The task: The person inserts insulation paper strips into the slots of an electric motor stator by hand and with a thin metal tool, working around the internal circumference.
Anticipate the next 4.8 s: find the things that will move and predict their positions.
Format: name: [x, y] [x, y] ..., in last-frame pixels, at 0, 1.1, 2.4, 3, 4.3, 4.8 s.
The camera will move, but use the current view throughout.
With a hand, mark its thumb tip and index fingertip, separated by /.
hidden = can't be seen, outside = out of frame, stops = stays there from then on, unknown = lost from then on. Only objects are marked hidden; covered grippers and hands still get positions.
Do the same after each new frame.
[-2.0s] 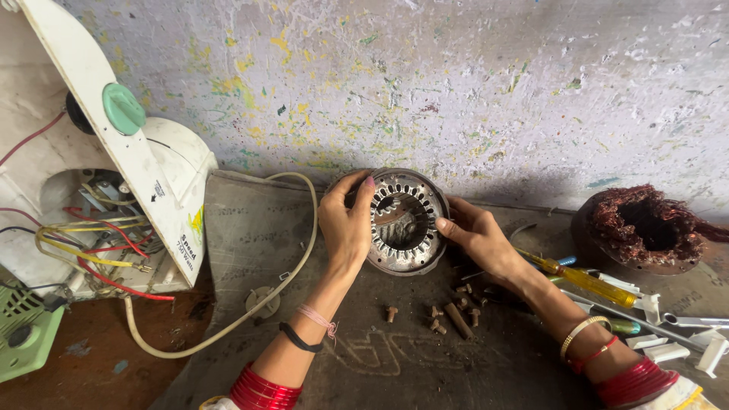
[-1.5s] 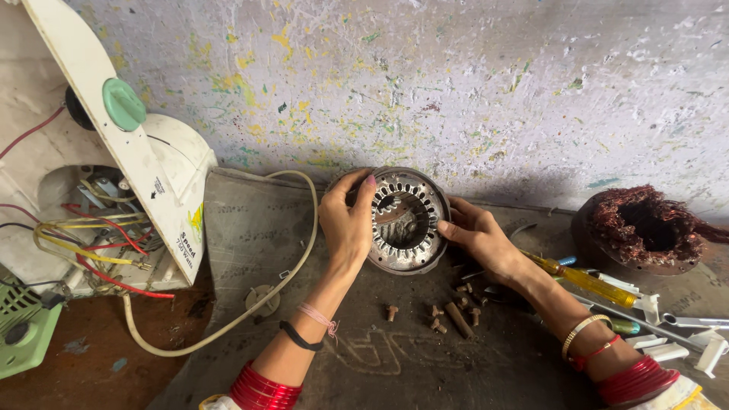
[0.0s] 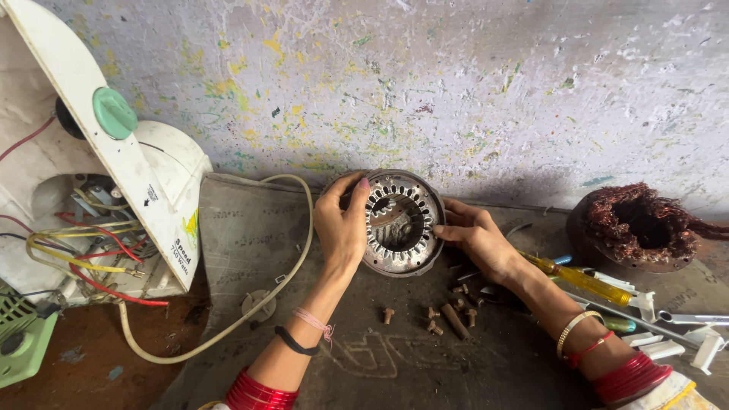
white insulation paper strip: hidden hidden [646, 332] [442, 214] [437, 224] [452, 229]
left hand: [365, 182]/[360, 174] [369, 183]/[362, 172] [436, 218]/[424, 191] [421, 211]/[428, 192] [431, 218]/[425, 216] [440, 229]/[439, 227]
right hand: [436, 229]/[431, 201] [542, 248]/[531, 226] [633, 343]/[636, 336] [446, 224]/[462, 216] [446, 222]/[446, 214] [462, 211]/[457, 223]

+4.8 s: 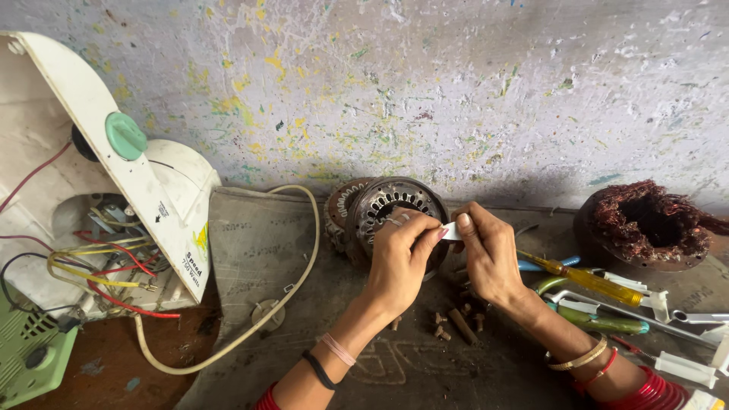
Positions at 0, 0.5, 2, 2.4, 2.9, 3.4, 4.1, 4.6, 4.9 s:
white insulation paper strip: [451, 231] [440, 215] [438, 225] [437, 225] [438, 223] [439, 227] [436, 223] [441, 227] [442, 224]
left hand: [439, 232]/[438, 229] [419, 212]/[426, 220] [427, 222]/[435, 216] [427, 223]/[432, 221] [428, 220]/[427, 211] [434, 219]/[432, 213] [427, 231]/[435, 213] [433, 226]/[436, 215] [429, 221]/[431, 214]
right hand: [460, 212]/[457, 224] [453, 219]/[461, 197] [443, 228]/[446, 214] [442, 227]/[443, 211] [435, 237]/[438, 210] [447, 224]/[444, 216] [436, 233]/[441, 215] [442, 229]/[443, 218] [436, 234]/[441, 211]

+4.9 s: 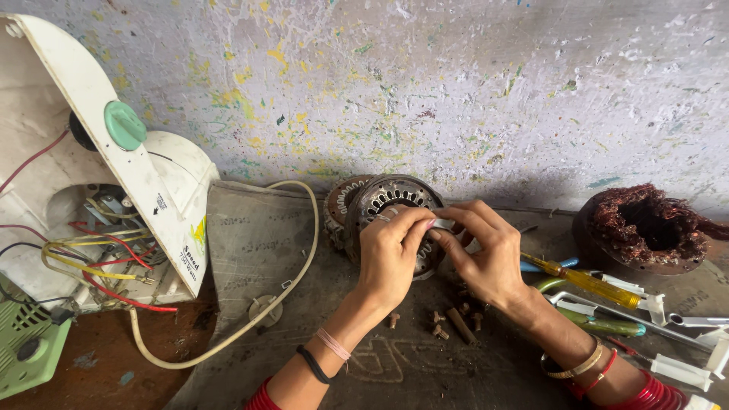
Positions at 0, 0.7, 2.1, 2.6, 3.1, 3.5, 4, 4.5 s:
left hand: [428, 220]/[431, 213] [432, 222]/[432, 204] [443, 400]/[440, 384] [438, 355]/[436, 348] [426, 234]/[425, 207] [428, 226]/[423, 213] [425, 227]/[420, 224] [390, 191]/[385, 173]
right hand: [436, 233]/[441, 210] [444, 223]/[450, 213] [437, 231]/[440, 217] [436, 231]/[439, 217] [440, 226]/[443, 208] [440, 228]/[438, 214] [435, 235]/[435, 211] [447, 242]/[441, 233]

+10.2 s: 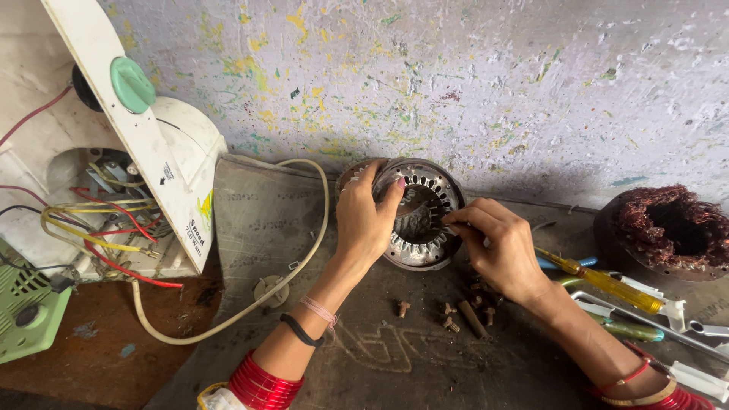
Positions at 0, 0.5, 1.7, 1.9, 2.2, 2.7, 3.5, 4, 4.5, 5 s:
right hand: [462, 228]/[450, 217] [450, 226]/[456, 208] [452, 232]/[452, 196] [454, 228]/[455, 198] [454, 219]/[452, 196] [454, 223]/[451, 196] [455, 218]/[451, 196] [448, 226]/[453, 196] [448, 236]/[454, 195] [454, 215]/[450, 195]

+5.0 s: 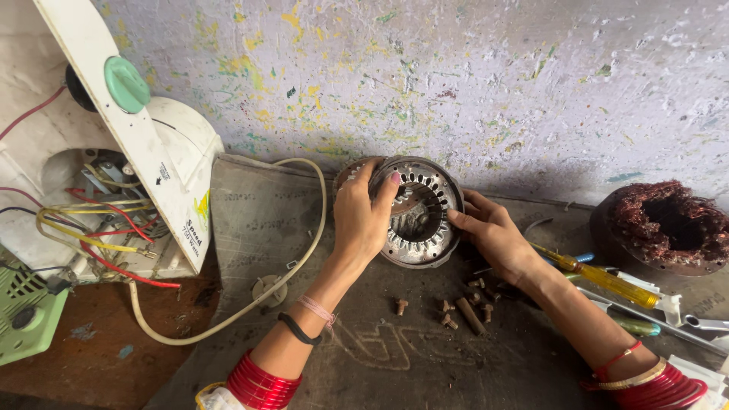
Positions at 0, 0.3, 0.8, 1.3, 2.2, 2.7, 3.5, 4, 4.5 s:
left hand: [397, 172]/[377, 161] [374, 164]/[381, 187] [392, 174]/[378, 159] [385, 191]/[387, 162] [388, 190]/[383, 160] [390, 213]/[385, 160] [389, 216]/[384, 157] [387, 225]/[388, 158] [394, 236]/[388, 155]

